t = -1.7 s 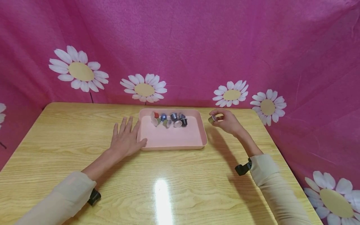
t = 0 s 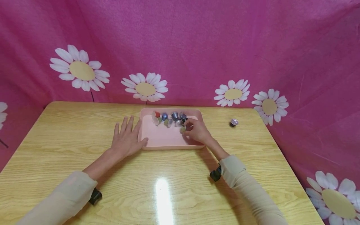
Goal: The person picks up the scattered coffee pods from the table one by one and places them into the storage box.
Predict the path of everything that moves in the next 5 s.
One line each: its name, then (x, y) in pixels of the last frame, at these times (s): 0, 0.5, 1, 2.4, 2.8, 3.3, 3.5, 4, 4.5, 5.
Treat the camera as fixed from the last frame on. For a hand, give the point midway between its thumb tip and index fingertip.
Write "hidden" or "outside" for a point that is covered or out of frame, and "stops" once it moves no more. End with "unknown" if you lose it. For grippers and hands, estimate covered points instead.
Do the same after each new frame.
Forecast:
right hand: (186, 129) (185, 130) (185, 130) (189, 122) (202, 117) (219, 114) (225, 115) (230, 117) (232, 120) (231, 122)

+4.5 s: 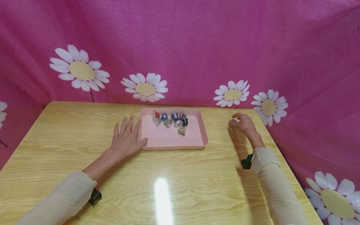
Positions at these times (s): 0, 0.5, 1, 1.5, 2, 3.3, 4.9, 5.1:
dark purple coffee pod: (233, 122) (233, 122) (234, 122) (228, 120) (215, 118) (178, 126) (168, 128) (168, 129)
right hand: (231, 120) (231, 122) (233, 123) (226, 120) (215, 119) (180, 127) (170, 129) (170, 129)

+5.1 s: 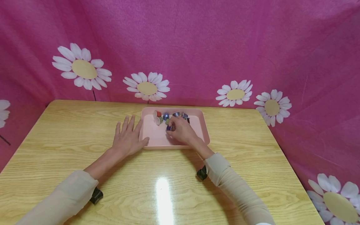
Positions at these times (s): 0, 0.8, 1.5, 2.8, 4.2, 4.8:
dark purple coffee pod: (170, 128) (169, 128) (169, 129) (166, 130) (150, 122) (150, 122)
right hand: (171, 129) (171, 130) (170, 130) (168, 130) (179, 118) (191, 116)

